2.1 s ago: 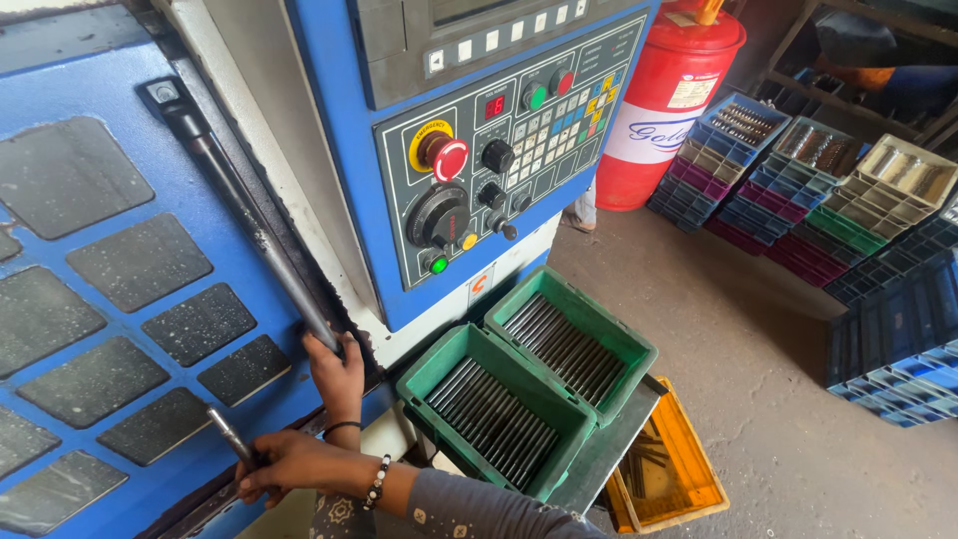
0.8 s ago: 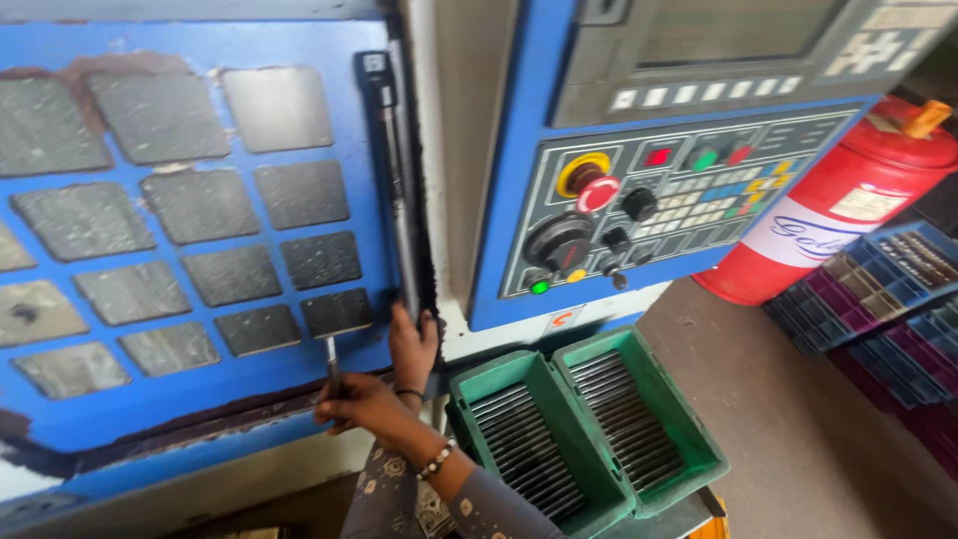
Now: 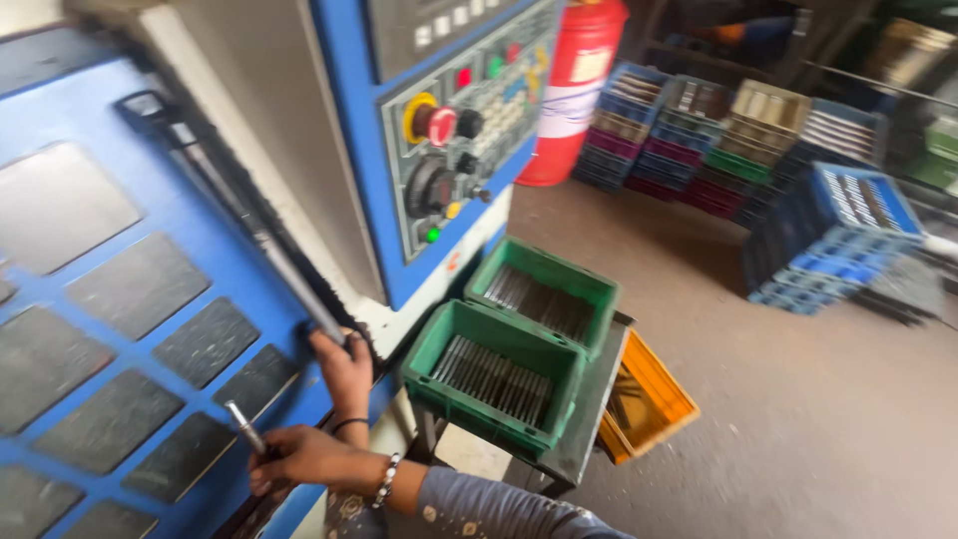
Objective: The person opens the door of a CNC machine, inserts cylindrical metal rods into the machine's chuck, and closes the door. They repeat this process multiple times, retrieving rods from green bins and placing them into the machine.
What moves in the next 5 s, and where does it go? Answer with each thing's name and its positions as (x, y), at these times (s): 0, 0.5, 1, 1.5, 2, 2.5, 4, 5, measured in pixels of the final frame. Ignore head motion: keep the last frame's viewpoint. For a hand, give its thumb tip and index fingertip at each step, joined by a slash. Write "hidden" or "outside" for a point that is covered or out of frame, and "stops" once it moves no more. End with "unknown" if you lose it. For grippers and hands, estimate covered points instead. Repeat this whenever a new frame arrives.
cylindrical metal rod: (249, 433) (251, 422) (246, 446) (240, 451) (225, 474) (264, 447) (252, 474) (294, 445)
left hand: (358, 331)/(335, 323) (368, 336)/(346, 325) (357, 336)/(336, 327) (328, 326)/(299, 322) (315, 325)/(284, 325) (332, 307)/(294, 304) (344, 307)/(309, 309) (337, 321)/(312, 324)
right hand: (251, 472)/(251, 471) (240, 461)/(236, 459) (254, 482)/(245, 480) (253, 481)/(245, 483) (241, 501)/(235, 502) (282, 472)/(276, 472) (274, 495)/(271, 497) (307, 470)/(296, 474)

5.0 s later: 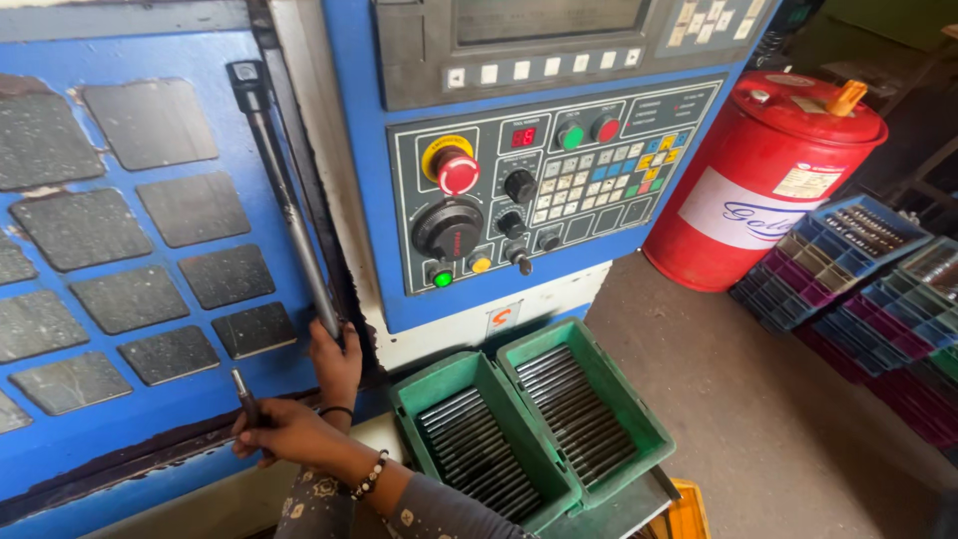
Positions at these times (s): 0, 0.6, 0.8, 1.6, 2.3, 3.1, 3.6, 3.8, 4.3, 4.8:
cylindrical metal rod: (249, 404) (256, 412) (250, 427) (265, 417) (222, 447) (237, 451) (250, 450) (255, 442) stops
left hand: (351, 319)/(330, 311) (362, 323)/(330, 307) (363, 323)/(331, 306) (361, 322)/(324, 304) (388, 342)/(331, 313) (389, 355)/(339, 323) (378, 339)/(349, 322) (374, 337)/(347, 318) stops
right hand: (240, 433)/(234, 430) (255, 443)/(247, 437) (250, 456)/(245, 453) (265, 449)/(261, 442) (225, 483)/(216, 475) (235, 482)/(229, 481) (252, 477)/(250, 471) (256, 467)/(251, 460) stops

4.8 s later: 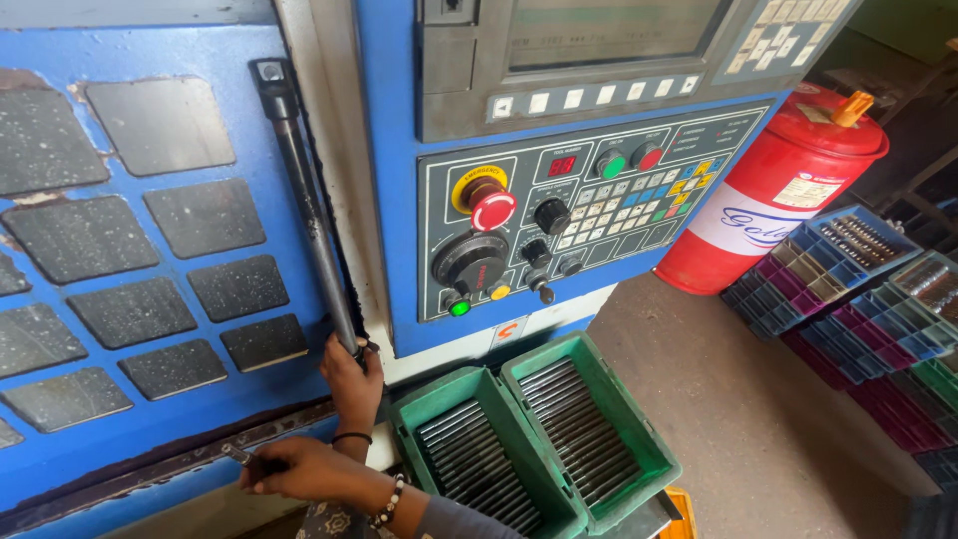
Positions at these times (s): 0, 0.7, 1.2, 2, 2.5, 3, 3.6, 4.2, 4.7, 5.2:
blue sliding machine door with window grid: (157, 269) (157, 269) (157, 269) (157, 269) (157, 269) (157, 269) (157, 269) (157, 269) (157, 269) outside
cylindrical metal rod: (249, 461) (243, 454) (243, 455) (246, 457) (244, 462) (240, 473) (242, 475) (246, 467) (228, 434) (218, 409)
left hand: (370, 351)/(349, 331) (371, 347)/(348, 327) (372, 345)/(344, 323) (373, 346)/(348, 323) (374, 345)/(345, 320) (373, 345)/(346, 321) (372, 345)/(347, 323) (377, 342)/(349, 317) (389, 342)/(371, 307) (378, 357)/(370, 328)
right hand: (253, 491)/(245, 488) (252, 484)/(238, 478) (253, 485)/(239, 478) (253, 488)/(238, 479) (253, 490)/(237, 482) (248, 498)/(233, 488) (247, 496)/(236, 486) (246, 490)/(238, 477) (231, 461)/(217, 452) (219, 437)/(206, 429)

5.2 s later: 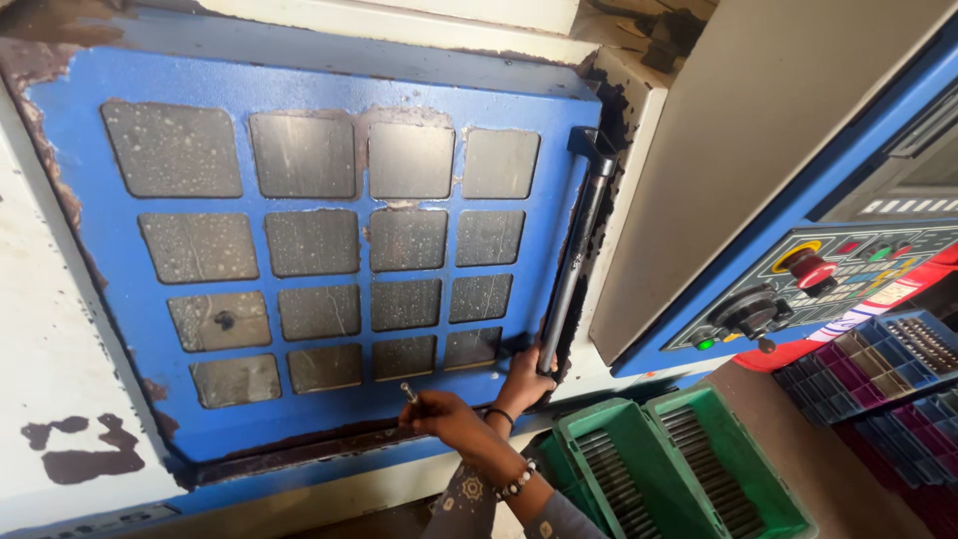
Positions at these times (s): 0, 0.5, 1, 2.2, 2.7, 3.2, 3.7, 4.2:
blue sliding machine door with window grid: (359, 269) (301, 281) (261, 279) (248, 278) (250, 294) (256, 289) (258, 296) (278, 296)
cylindrical metal rod: (415, 401) (354, 427) (294, 461) (452, 445) (539, 398) (521, 392) (517, 418) (515, 417)
left hand: (562, 379)/(559, 352) (513, 389)/(514, 367) (466, 402)/(464, 362) (440, 422)/(438, 402) (436, 422)/(433, 409) (442, 378)/(407, 347) (439, 392)/(421, 357) (439, 390)/(421, 359)
right hand: (414, 427)/(405, 417) (352, 458)/(344, 448) (295, 492)/(294, 488) (480, 457)/(469, 438) (518, 394)/(528, 394) (504, 388)/(516, 399) (509, 388)/(512, 416) (509, 398)/(511, 419)

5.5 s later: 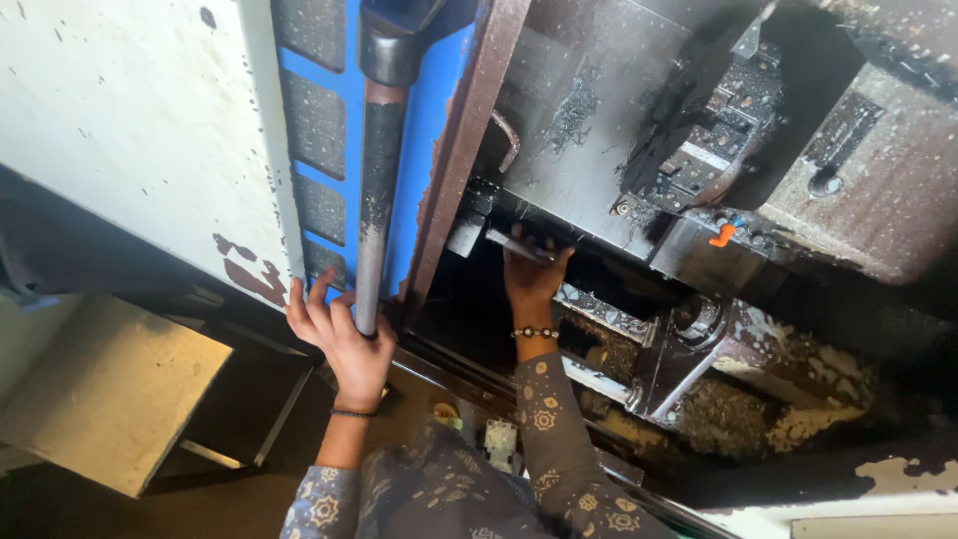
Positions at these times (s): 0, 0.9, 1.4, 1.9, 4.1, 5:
blue sliding machine door with window grid: (367, 157) (347, 178) (337, 185) (345, 201) (506, 359) (533, 324)
cylindrical metal rod: hidden (482, 260) (489, 277) (499, 234) hidden hidden
cylindrical metal rod: (513, 244) (499, 228) (506, 234) (492, 271) outside outside
left hand: (375, 316)/(357, 302) (363, 322)/(345, 301) (360, 324)/(339, 295) (357, 334)/(341, 303) (547, 395)/(543, 354) outside
right hand: (574, 244)/(544, 237) (512, 215)/(504, 228) (517, 228)/(526, 240) (468, 268)/(513, 242) outside outside

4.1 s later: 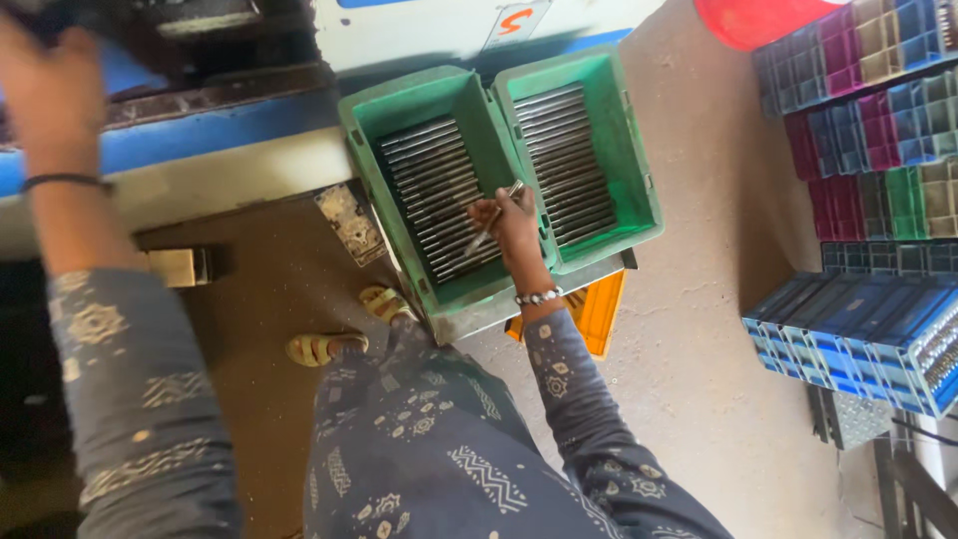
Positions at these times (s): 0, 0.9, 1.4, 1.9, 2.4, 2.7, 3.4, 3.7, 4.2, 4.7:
blue sliding machine door with window grid: (105, 60) outside outside outside hidden hidden hidden hidden hidden hidden
cylindrical metal rod: (494, 219) (465, 222) hidden hidden hidden hidden hidden hidden hidden hidden
left hand: (87, 27)/outside (207, 388)/(176, 378) outside outside outside outside outside outside outside outside
right hand: (501, 189)/(504, 188) (462, 201)/(458, 209) (391, 111)/(391, 106) outside outside outside outside outside outside outside

